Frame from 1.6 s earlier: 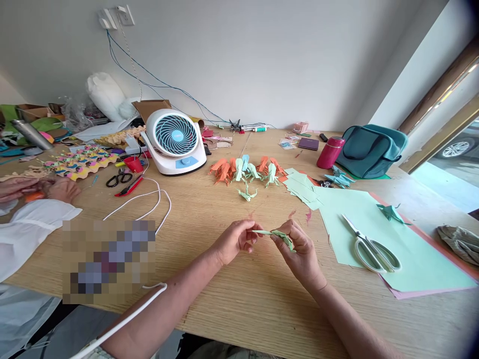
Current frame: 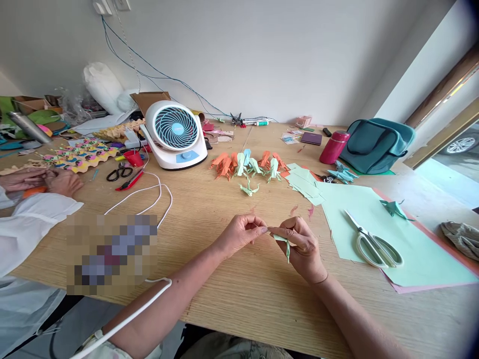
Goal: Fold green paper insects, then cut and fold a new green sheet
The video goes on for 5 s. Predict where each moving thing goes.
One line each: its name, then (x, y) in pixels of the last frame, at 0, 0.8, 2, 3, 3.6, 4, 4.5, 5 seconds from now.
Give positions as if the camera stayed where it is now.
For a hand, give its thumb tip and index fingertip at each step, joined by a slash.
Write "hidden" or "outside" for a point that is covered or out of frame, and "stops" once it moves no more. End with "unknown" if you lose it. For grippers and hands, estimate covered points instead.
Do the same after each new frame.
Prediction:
light green paper insect: (283, 240) (289, 233) (266, 231) (261, 229) (261, 229) (262, 232) (258, 229) (257, 228)
left hand: (271, 230)/(267, 233) (276, 234)/(275, 234) (265, 222)/(271, 235) (269, 225)/(265, 237) (271, 227)/(274, 222) (274, 231)/(275, 227) (272, 227)/(267, 233) (272, 228)/(268, 235)
right hand: (277, 234)/(267, 230) (281, 226)/(273, 220) (274, 225)/(274, 227) (268, 230)/(271, 221) (275, 225)/(275, 227) stops

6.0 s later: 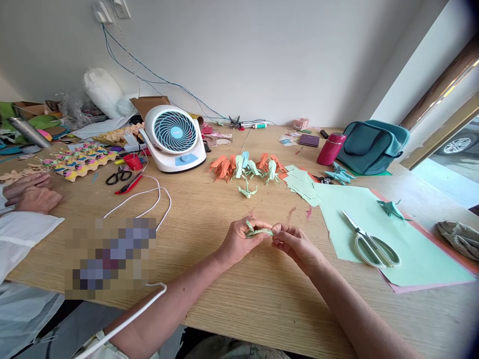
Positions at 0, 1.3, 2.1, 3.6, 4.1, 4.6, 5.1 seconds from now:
light green paper insect: (257, 231) (255, 234) (255, 234) (253, 232) (253, 232) (249, 226) (251, 228)

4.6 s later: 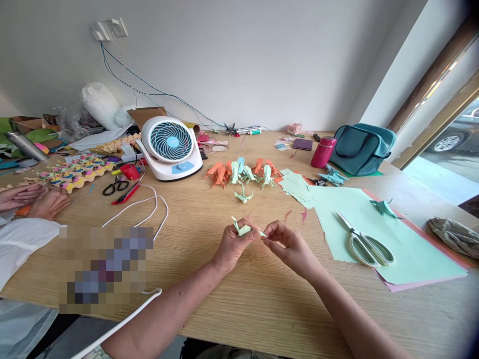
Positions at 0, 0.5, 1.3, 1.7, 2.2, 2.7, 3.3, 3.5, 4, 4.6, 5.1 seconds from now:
right hand: (264, 239)/(265, 238) (271, 238)/(266, 240) (272, 238)/(265, 239) (271, 238)/(265, 240) (272, 236)/(267, 239) (271, 237)/(267, 240) (272, 239)/(266, 242) (273, 240)/(266, 242) (268, 236)/(268, 242) (268, 237)/(269, 245) (274, 229)/(274, 235)

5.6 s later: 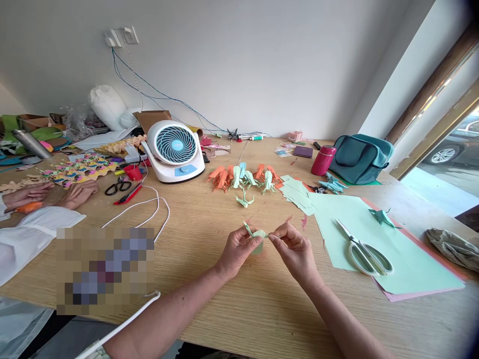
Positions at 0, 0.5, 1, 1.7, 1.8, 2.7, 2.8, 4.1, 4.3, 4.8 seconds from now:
light green paper insect: (258, 237) (261, 236) (261, 236) (266, 237) (266, 237) (264, 236) (264, 236) (258, 234) (253, 228) (255, 225)
left hand: (263, 237)/(263, 239) (261, 234)/(259, 237) (263, 235)/(255, 236) (265, 239)/(262, 236) (265, 239)/(263, 237) (264, 237)/(261, 239) (266, 239)/(262, 238) (259, 232)/(253, 238) (253, 226)/(248, 232) (255, 227)/(250, 230)
right hand: (271, 236)/(273, 242) (270, 237)/(271, 231) (266, 237)/(266, 238) (272, 234)/(269, 235) (272, 235)/(269, 236) (268, 234)/(267, 236) (269, 232)/(268, 235) (264, 235)/(269, 237) (261, 236)/(263, 242) (263, 236)/(266, 233)

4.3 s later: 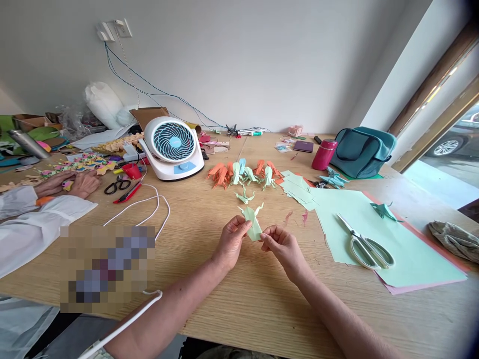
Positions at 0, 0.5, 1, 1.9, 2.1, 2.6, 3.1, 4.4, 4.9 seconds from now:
left hand: (253, 223)/(248, 229) (256, 224)/(250, 227) (256, 223)/(253, 226) (254, 222)/(255, 222) (255, 223)/(254, 221) (254, 225)/(252, 220) (257, 228)/(255, 221) (257, 228)/(254, 223) (258, 229)/(254, 230)
right hand: (261, 233)/(264, 238) (264, 233)/(266, 230) (266, 230)/(267, 228) (260, 237)/(260, 230) (259, 236)/(262, 231) (265, 233)/(264, 231) (267, 232)/(264, 231) (270, 231)/(267, 233) (267, 234)/(269, 227)

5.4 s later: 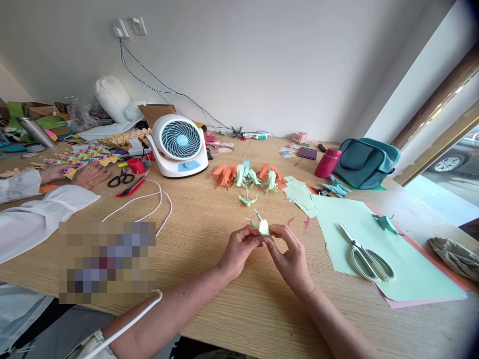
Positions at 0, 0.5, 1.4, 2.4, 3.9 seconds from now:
light green paper insect: (263, 228) (266, 231) (287, 217) (281, 223) (268, 233)
light green paper insect: (248, 201) (248, 201) (252, 198) (257, 230) (251, 228)
left hand: (267, 238)/(263, 239) (272, 247)/(270, 247) (246, 200)/(252, 198) (256, 237)/(259, 229) (254, 237)/(257, 225)
right hand: (268, 239)/(266, 234) (269, 237)/(269, 238) (289, 224)/(286, 226) (284, 230)/(284, 229) (272, 238)/(269, 232)

